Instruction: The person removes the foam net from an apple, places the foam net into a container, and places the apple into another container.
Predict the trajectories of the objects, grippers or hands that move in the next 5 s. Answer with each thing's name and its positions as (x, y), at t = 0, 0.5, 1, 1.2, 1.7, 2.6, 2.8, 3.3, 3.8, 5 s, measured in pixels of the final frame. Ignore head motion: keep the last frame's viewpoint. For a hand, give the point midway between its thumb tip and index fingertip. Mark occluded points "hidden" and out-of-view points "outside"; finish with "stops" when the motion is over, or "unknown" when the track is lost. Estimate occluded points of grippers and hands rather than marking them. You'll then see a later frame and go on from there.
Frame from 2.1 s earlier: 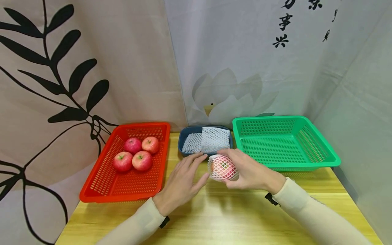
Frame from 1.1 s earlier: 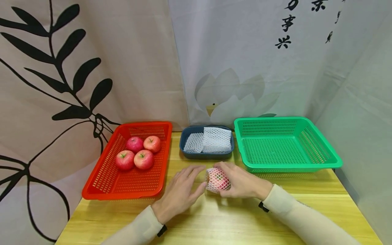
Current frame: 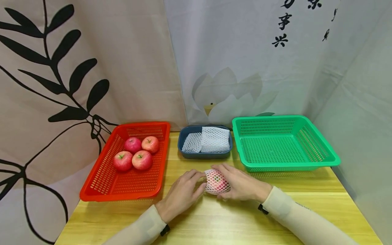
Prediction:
red apple: (217, 182) (218, 182) (215, 182) (214, 182) (213, 180) (208, 178) (207, 178) (205, 178) (204, 177) (200, 176)
white foam net: (216, 182) (217, 182) (219, 181) (220, 181) (219, 179) (217, 177) (216, 177) (216, 176) (219, 175) (221, 160)
left hand: (203, 180) (205, 179) (209, 180) (210, 181) (211, 179) (207, 176) (206, 176) (207, 177) (206, 176) (201, 176)
right hand: (211, 181) (212, 181) (211, 180) (211, 179) (211, 176) (213, 176) (213, 175) (214, 173) (217, 173) (221, 155)

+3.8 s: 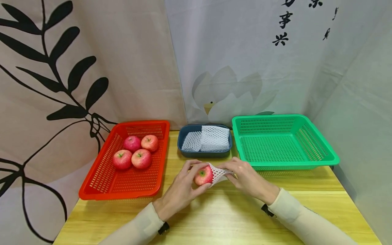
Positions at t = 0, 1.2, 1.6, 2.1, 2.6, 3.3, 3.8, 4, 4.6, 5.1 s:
white foam net: (219, 174) (221, 160) (218, 149) (214, 140) (212, 134) (211, 138) (204, 139) stops
right hand: (217, 172) (221, 154) (218, 143) (214, 132) (208, 123) (206, 126) (201, 143) (201, 147) stops

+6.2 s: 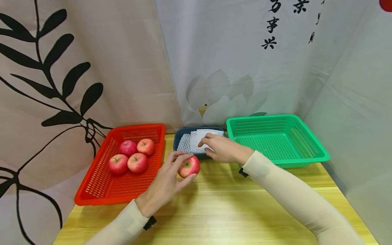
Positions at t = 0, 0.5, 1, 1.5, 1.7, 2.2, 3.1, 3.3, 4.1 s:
red apple: (189, 167) (184, 162) (174, 157) (164, 154) (160, 153) (152, 153) (144, 160) (145, 162) (147, 173)
left hand: (191, 166) (185, 162) (176, 156) (166, 152) (162, 151) (152, 149) (146, 157) (147, 161) (150, 174)
right hand: (199, 149) (204, 152) (211, 155) (218, 152) (222, 151) (228, 150) (237, 147) (239, 146) (249, 141)

